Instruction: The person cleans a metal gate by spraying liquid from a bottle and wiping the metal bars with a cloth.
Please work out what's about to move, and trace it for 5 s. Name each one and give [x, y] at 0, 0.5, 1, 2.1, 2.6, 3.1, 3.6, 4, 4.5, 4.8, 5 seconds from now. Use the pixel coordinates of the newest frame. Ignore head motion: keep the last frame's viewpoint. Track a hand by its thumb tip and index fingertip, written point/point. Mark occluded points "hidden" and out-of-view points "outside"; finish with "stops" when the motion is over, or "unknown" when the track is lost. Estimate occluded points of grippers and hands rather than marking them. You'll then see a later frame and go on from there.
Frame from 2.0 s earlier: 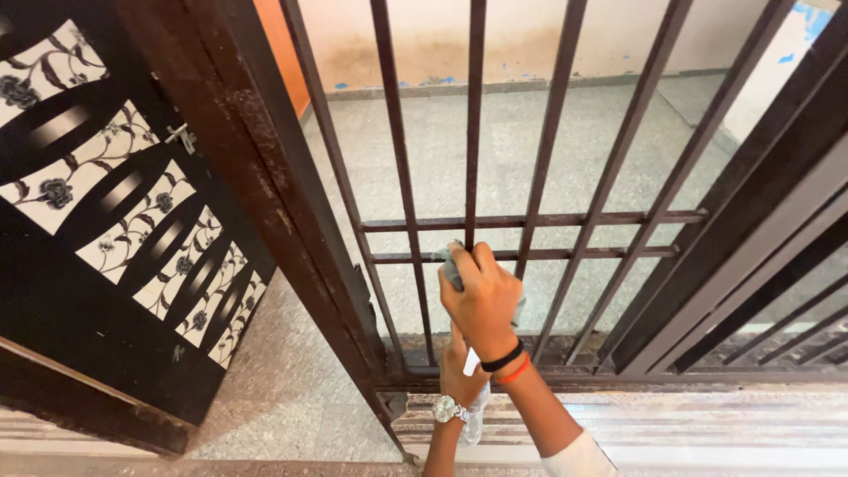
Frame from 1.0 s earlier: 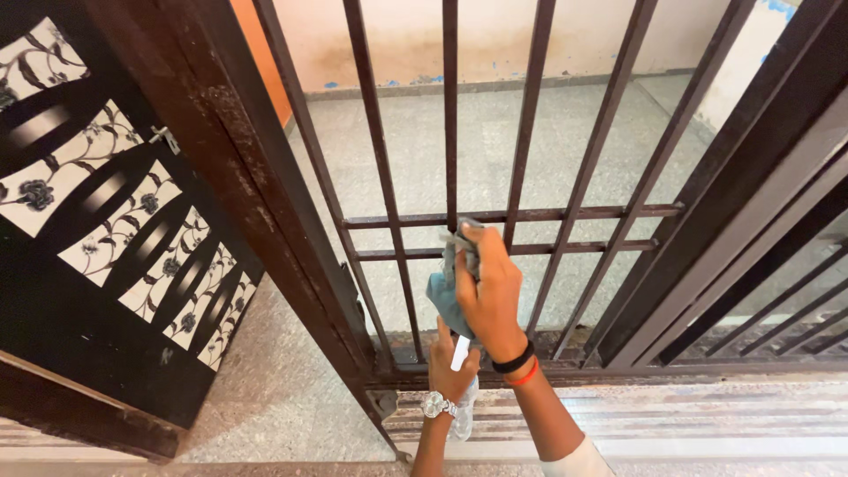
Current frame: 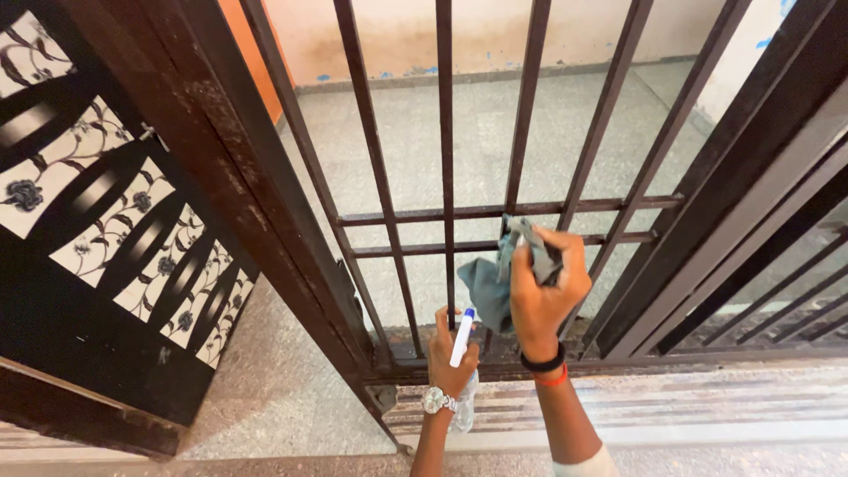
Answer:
blue-grey cloth: [504, 276] [514, 286] [533, 279] [502, 296] [453, 294] [454, 307] [453, 301] [455, 287] [480, 286] [477, 306] [483, 303]
left hand: [468, 342]/[457, 308] [469, 339]/[456, 306] [470, 341]/[457, 308] [469, 340]/[459, 307] [468, 333]/[455, 315] [471, 346]/[466, 340] [470, 349]/[466, 336] [472, 337]/[457, 315] [465, 340]/[446, 304] stops
right hand: [526, 243]/[537, 238] [528, 253]/[533, 245] [560, 244]/[569, 240] [512, 261]/[518, 248] [465, 258]/[468, 236] [463, 275]/[461, 258] [458, 274]/[459, 252] [455, 272]/[460, 248] [484, 263]/[492, 247] [486, 278]/[494, 268] [495, 283]/[505, 272]

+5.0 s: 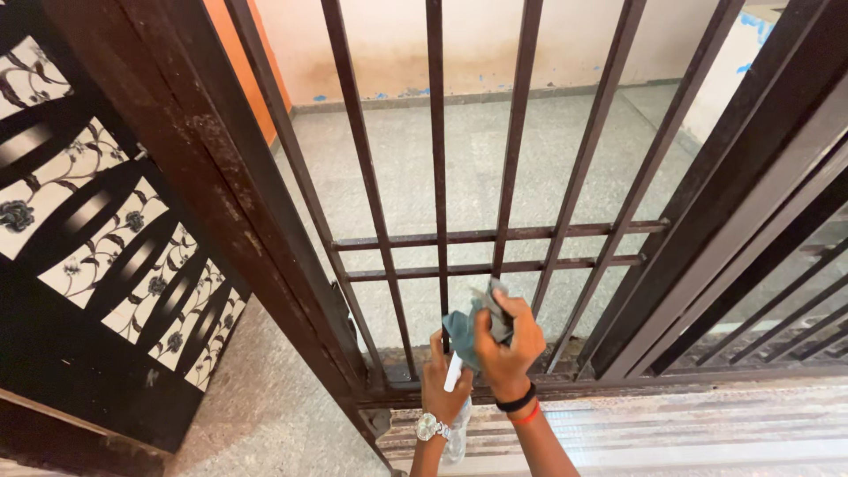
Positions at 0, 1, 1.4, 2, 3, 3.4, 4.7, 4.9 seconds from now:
blue-grey cloth: [476, 323] [491, 271] [484, 279] [486, 301] [485, 343] [483, 349] [481, 270] [485, 286]
right hand: [487, 303]/[497, 291] [485, 259]/[512, 250] [483, 267]/[499, 265] [482, 290]/[497, 290] [477, 333]/[490, 334] [477, 342]/[489, 342] [481, 263]/[487, 271] [477, 275]/[487, 284]

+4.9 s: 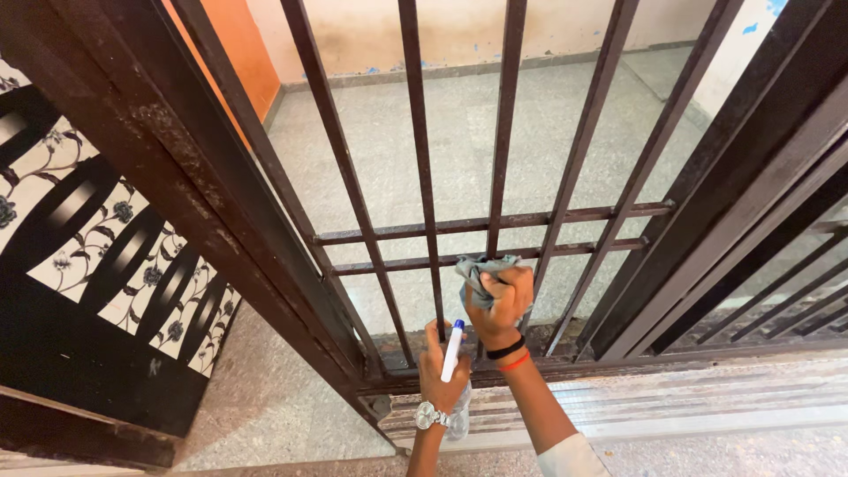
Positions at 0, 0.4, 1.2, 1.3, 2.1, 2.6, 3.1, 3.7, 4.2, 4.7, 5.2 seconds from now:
blue-grey cloth: [482, 280] [482, 292] [480, 327] [478, 329] [514, 344] [488, 292] [481, 302] [479, 330] [481, 338] [482, 351] [482, 369]
right hand: [474, 267]/[484, 278] [474, 286]/[487, 294] [469, 321]/[484, 329] [470, 324]/[485, 333] [530, 304]/[524, 305] [494, 246]/[509, 264] [486, 282]/[499, 280] [482, 313]/[492, 312] [482, 326]/[491, 326] [479, 338]/[489, 337] [477, 355]/[487, 354]

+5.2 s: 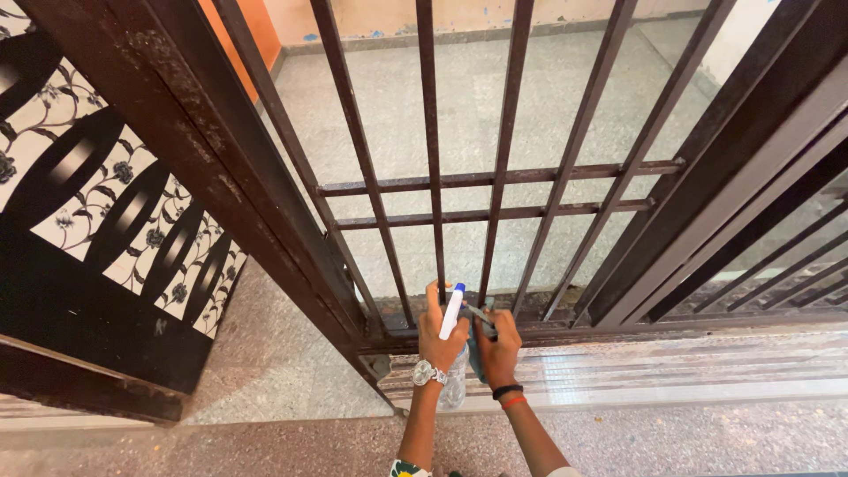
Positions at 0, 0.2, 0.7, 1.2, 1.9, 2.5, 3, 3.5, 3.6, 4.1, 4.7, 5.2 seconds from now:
blue-grey cloth: [481, 331] [479, 338] [480, 345] [492, 362] [504, 237] [486, 251] [482, 274] [482, 299] [480, 301] [478, 317] [480, 327] [480, 334]
right hand: [477, 317]/[486, 316] [476, 325]/[485, 323] [475, 330]/[485, 328] [484, 323]/[495, 325] [502, 204]/[520, 200] [485, 230]/[495, 229] [480, 262]/[491, 257] [477, 295]/[490, 289] [477, 298]/[491, 293] [476, 314]/[490, 306] [471, 326]/[487, 317] [468, 333]/[487, 323]

